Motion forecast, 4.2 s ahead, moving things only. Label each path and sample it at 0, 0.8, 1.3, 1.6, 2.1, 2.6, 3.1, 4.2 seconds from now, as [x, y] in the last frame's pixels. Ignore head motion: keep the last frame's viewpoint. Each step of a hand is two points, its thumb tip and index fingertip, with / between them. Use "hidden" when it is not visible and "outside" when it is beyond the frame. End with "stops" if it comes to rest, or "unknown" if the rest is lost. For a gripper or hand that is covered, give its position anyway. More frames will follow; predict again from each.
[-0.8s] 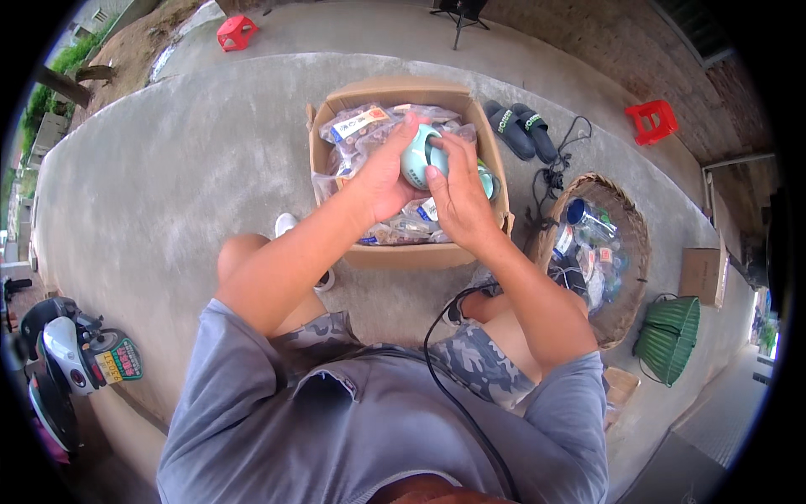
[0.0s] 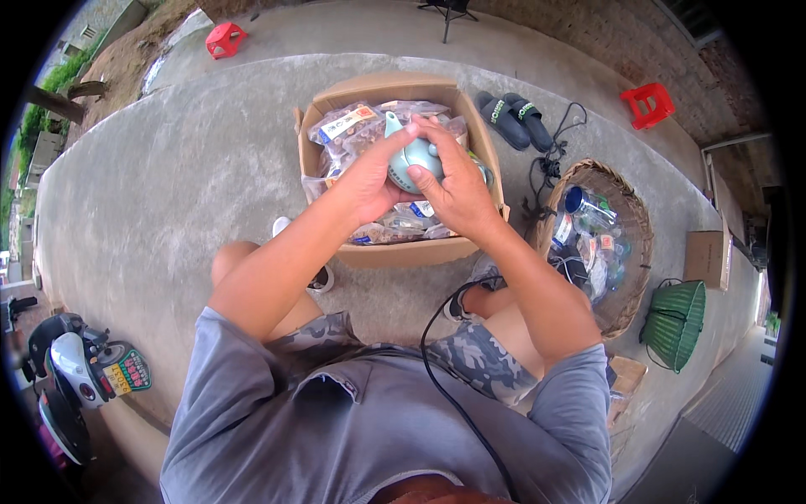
light blue teapot lid with white knob: [424, 155] [423, 149] [425, 156] [426, 155] [423, 151] [428, 139] [425, 147] [411, 151]
left hand: [410, 123]/[428, 130] [395, 105]/[428, 122] [406, 110]/[431, 126] [406, 110]/[432, 130] [408, 113]/[422, 121] [411, 111]/[422, 116] [402, 107]/[429, 123] [398, 115]/[404, 118]
right hand: [407, 172]/[417, 124] [420, 157]/[434, 130] [418, 163]/[427, 147] [423, 164]/[430, 145] [419, 160]/[423, 142] [425, 149]/[429, 127] [422, 158]/[424, 136] [388, 179]/[409, 113]

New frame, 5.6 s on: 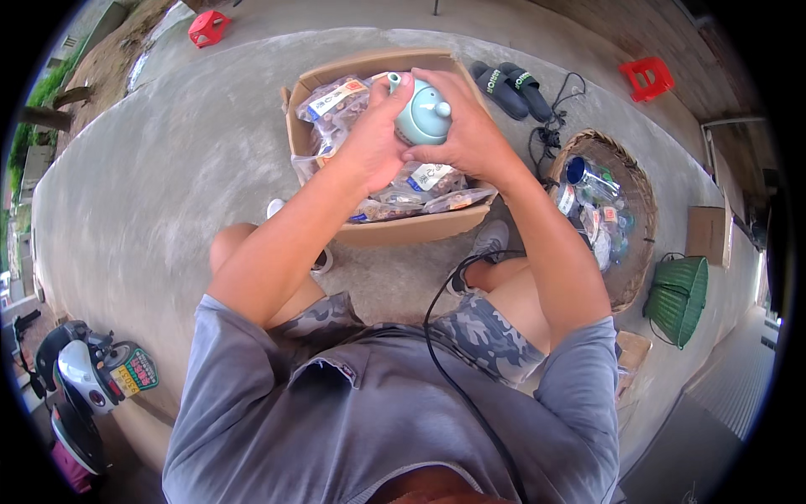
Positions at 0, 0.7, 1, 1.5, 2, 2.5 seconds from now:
light blue ceramic teapot: [422, 113] [400, 151] [403, 146] [412, 136] stops
light blue teapot lid with white knob: [432, 112] [407, 154] [407, 151] hidden hidden hidden
left hand: [406, 75]/[409, 76] [339, 77]/[347, 75] [331, 79]/[340, 72] [363, 127]/[360, 102] [365, 108]/[361, 85] [368, 115]/[367, 96]
right hand: [407, 154]/[416, 72] [419, 175]/[395, 131] [421, 166]/[398, 131] [384, 165]/[375, 153] [433, 122]/[428, 109] [410, 153]/[408, 149]

